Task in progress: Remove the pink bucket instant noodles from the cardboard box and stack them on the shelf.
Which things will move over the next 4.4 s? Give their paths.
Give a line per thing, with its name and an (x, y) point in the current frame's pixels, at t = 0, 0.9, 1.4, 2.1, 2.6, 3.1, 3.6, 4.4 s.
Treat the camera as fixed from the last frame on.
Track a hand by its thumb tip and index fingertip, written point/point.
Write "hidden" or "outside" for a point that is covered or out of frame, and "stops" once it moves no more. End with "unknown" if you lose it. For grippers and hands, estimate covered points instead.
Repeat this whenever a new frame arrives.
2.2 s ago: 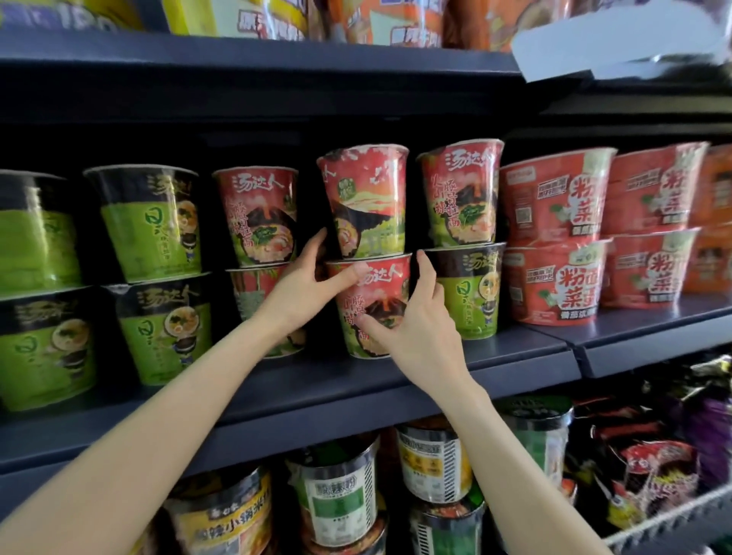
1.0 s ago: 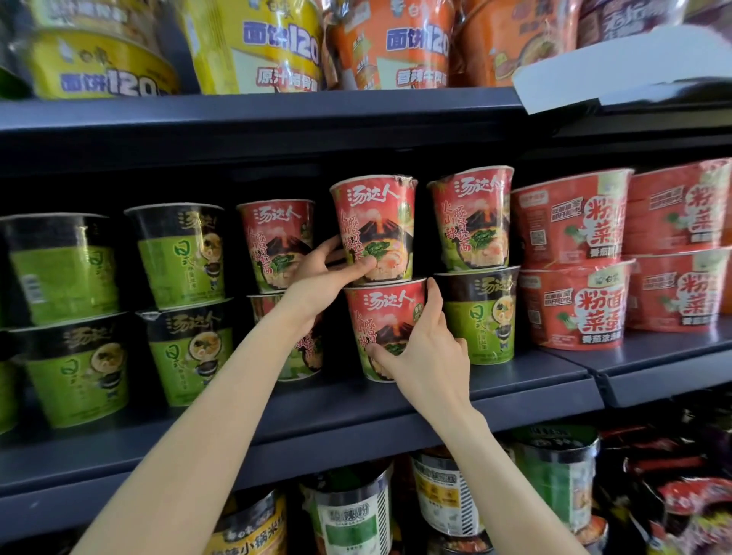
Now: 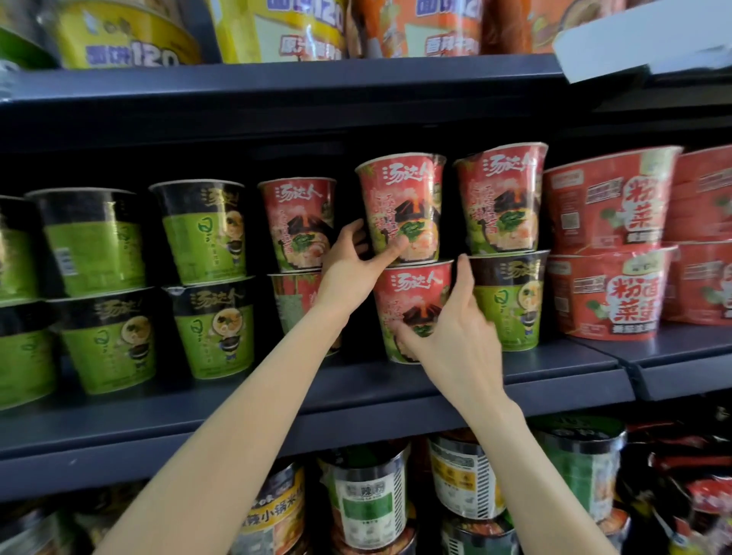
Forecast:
red instant noodle cup: (300, 307) (305, 315) (306, 319) (307, 318) (309, 321) (311, 318) (312, 319) (323, 318)
left hand: (405, 235)/(367, 219) (300, 309)/(266, 262) (306, 319)/(263, 261) (307, 312)/(262, 260) (310, 244)/(270, 197) (325, 246)/(259, 190) (324, 244)/(256, 187) (196, 317)/(149, 269)
right hand: (394, 318)/(466, 252) (308, 340)/(334, 279) (304, 344)/(335, 274) (290, 334)/(351, 254) (285, 333)/(341, 256) (286, 331)/(340, 255) (290, 328)/(349, 247) (225, 332)/(241, 274)

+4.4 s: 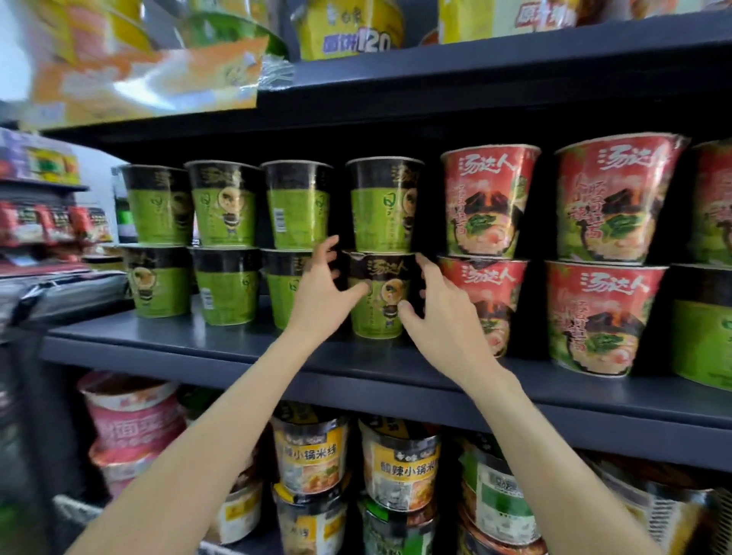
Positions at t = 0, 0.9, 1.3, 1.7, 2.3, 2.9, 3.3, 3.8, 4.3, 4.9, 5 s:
green and black instant noodle cup: (379, 295) (355, 297) (366, 298) (372, 298) (378, 299) (390, 299) stops
green and black instant noodle cup: (284, 286) (284, 286) (284, 286) (284, 286) (284, 286) (284, 286) (297, 290) stops
left hand: (370, 281)/(339, 234) (370, 285)/(347, 222) (383, 221)/(339, 175) (391, 218)/(353, 180) (385, 218)/(359, 183) (266, 259)/(251, 226) (282, 267)/(259, 224) (278, 277)/(270, 232) (290, 279)/(277, 235) (325, 224)/(264, 177) (318, 223)/(269, 181)
right hand: (399, 299)/(417, 248) (353, 303)/(420, 245) (351, 305)/(424, 246) (353, 305)/(424, 245) (357, 304)/(431, 246) (292, 288)/(307, 244) (288, 289)/(334, 241) (286, 304)/(315, 255) (280, 297)/(324, 261) (264, 296)/(335, 239) (271, 296)/(336, 238)

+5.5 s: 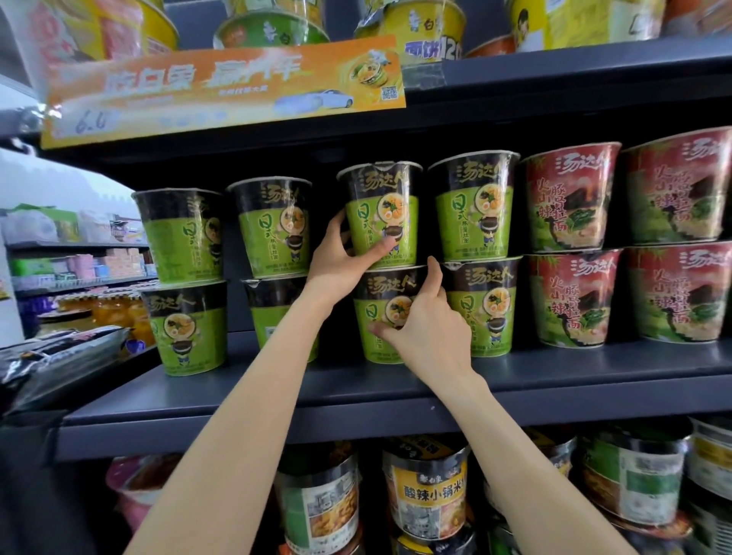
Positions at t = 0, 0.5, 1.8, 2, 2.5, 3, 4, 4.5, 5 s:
green and black instant noodle cup: (272, 227) (272, 227) (283, 222) (288, 223) stops
green and black instant noodle cup: (276, 314) (276, 314) (290, 323) (294, 323) (295, 321) (289, 323) stops
left hand: (394, 238)/(350, 208) (389, 243)/(344, 218) (292, 306)/(248, 267) (292, 309)/(253, 267) (284, 304)/(253, 263) (294, 259)/(256, 221) (302, 247)/(271, 229) (170, 274)/(157, 245) (196, 314)/(149, 277)
right hand: (368, 320)/(436, 251) (374, 314)/(441, 245) (305, 336)/(331, 276) (296, 344)/(332, 281) (294, 345)/(324, 283) (271, 335)/(327, 254) (281, 330)/(332, 254) (231, 325)/(236, 269) (189, 340)/(235, 275)

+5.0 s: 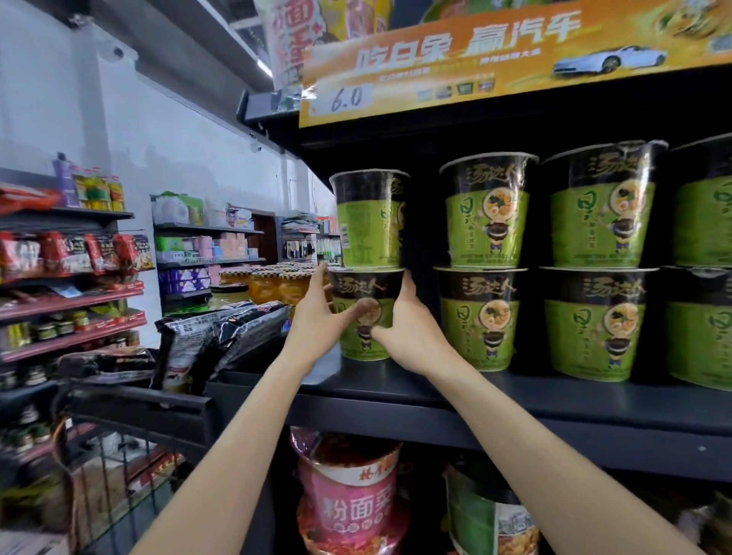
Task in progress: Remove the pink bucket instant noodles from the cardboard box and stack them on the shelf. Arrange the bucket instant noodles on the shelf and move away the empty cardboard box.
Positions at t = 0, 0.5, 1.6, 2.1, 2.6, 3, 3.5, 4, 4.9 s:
green and black instant noodle cup: (369, 219) (386, 217) (379, 216) (382, 216) (385, 215) (385, 215) hidden hidden hidden
green and black instant noodle cup: (367, 314) (381, 317) (382, 317) (384, 315) (390, 316) (390, 316) hidden hidden hidden
left hand: (378, 299)/(326, 258) (381, 293)/(335, 250) (396, 244)/(354, 216) (399, 244)/(359, 219) (386, 254)/(370, 239) outside unknown
right hand: (367, 324)/(407, 263) (368, 336)/(422, 273) (361, 328)/(429, 270) (365, 327)/(431, 270) (430, 311)/(441, 270) outside unknown

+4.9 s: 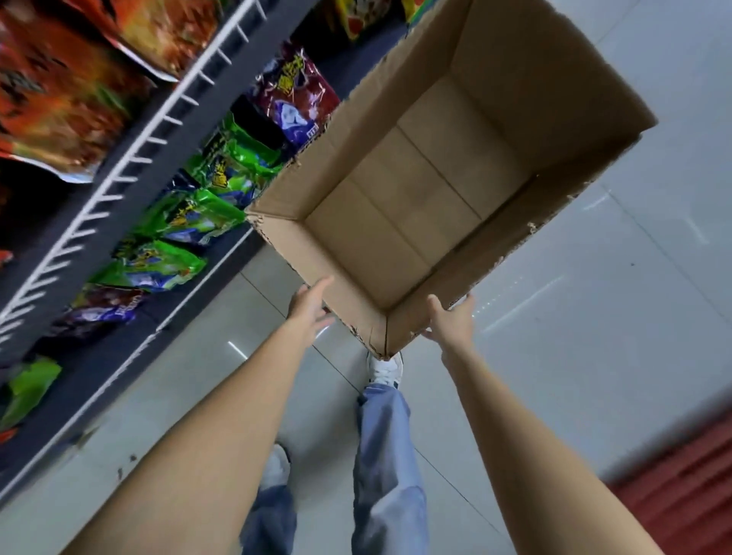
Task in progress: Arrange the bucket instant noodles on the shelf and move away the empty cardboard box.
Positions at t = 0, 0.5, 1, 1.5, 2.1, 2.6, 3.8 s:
empty open cardboard box: (435, 183) (436, 191) outside outside outside outside outside
left hand: (334, 281)/(326, 285) (316, 301)/(282, 270) outside outside outside outside outside
right hand: (427, 298)/(458, 291) (466, 324)/(483, 287) outside outside outside outside outside

